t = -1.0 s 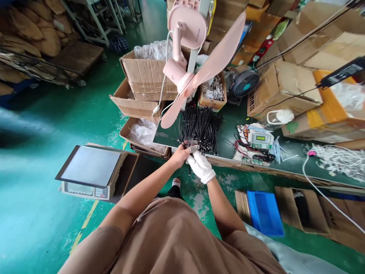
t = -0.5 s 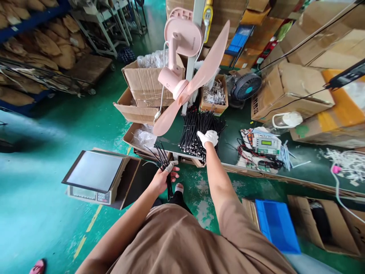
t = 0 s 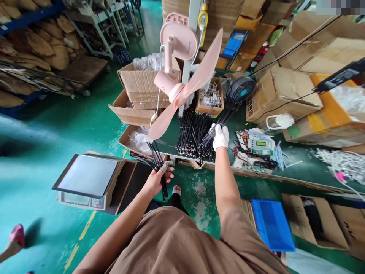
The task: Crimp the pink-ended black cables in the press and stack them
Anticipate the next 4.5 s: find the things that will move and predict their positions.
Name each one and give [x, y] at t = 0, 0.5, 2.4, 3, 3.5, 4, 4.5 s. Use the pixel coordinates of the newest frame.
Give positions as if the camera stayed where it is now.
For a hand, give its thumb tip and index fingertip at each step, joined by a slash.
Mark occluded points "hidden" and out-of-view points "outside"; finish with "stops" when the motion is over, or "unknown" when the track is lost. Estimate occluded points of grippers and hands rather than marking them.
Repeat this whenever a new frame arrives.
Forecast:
small bunch of black cables: [160, 169] [172, 147] [162, 162] [159, 162] [165, 155] [147, 161] [22, 170]
left hand: [169, 166]/[169, 166] [192, 155]/[187, 148] [172, 165]/[168, 164] [169, 166]/[165, 164] [174, 155]/[173, 154] [157, 166]/[156, 165] [54, 173]/[46, 177]
right hand: [218, 125]/[217, 125] [198, 143]/[196, 141] [199, 132]/[205, 131] [224, 123]/[222, 122] [213, 134]/[209, 133] [161, 175]/[158, 170] [151, 184]/[154, 177]

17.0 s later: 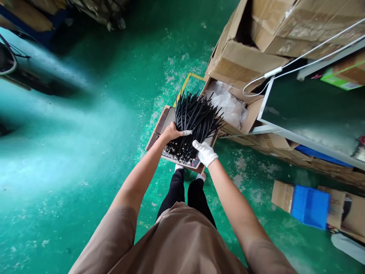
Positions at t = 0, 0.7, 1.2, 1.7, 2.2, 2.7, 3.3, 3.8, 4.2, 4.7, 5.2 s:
large bundle of black cables: [194, 126] [242, 142] outside outside outside outside outside outside outside outside outside
left hand: [191, 135]/[177, 127] [248, 175]/[244, 150] outside outside outside outside outside outside outside outside outside
right hand: [191, 142]/[193, 141] [234, 171]/[231, 162] outside outside outside outside outside outside outside outside outside

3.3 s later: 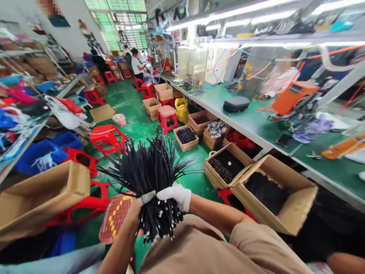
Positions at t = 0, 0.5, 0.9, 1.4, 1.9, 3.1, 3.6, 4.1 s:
large bundle of black cables: [153, 181] [144, 121] [153, 99] [164, 88] [180, 82] [198, 97] stops
left hand: [157, 192]/[154, 184] [146, 121]/[145, 121] [152, 98]/[153, 99] [161, 85]/[162, 87] [175, 79]/[179, 82] [176, 76]/[179, 80] unknown
right hand: [157, 197]/[154, 195] [145, 118]/[145, 120] [152, 98]/[152, 99] [160, 85]/[161, 88] [175, 80]/[175, 83] [198, 92]/[204, 95] [161, 102]/[163, 105] [170, 93]/[172, 96]

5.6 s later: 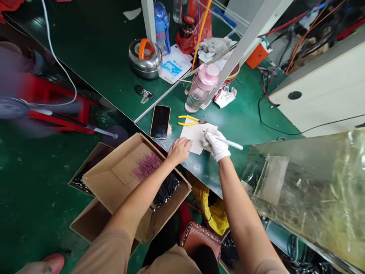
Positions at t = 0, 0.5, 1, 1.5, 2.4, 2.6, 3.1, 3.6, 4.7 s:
white pen: [225, 141] [221, 138] [219, 139] [221, 138] [225, 137] [228, 135] [199, 131] [200, 134] [200, 134]
left hand: [187, 149]/[191, 146] [187, 148]/[190, 145] [187, 148]/[191, 144] [187, 148]/[191, 144] [185, 148]/[191, 144] [185, 148]/[190, 144] [185, 148]/[188, 144] [182, 147]/[184, 136] outside/[227, 257]
right hand: [205, 131]/[208, 133] [199, 126]/[204, 131] [197, 126]/[203, 131] [198, 126]/[204, 131] [200, 125]/[206, 130] [205, 124]/[209, 131] [189, 144]/[193, 144] unknown

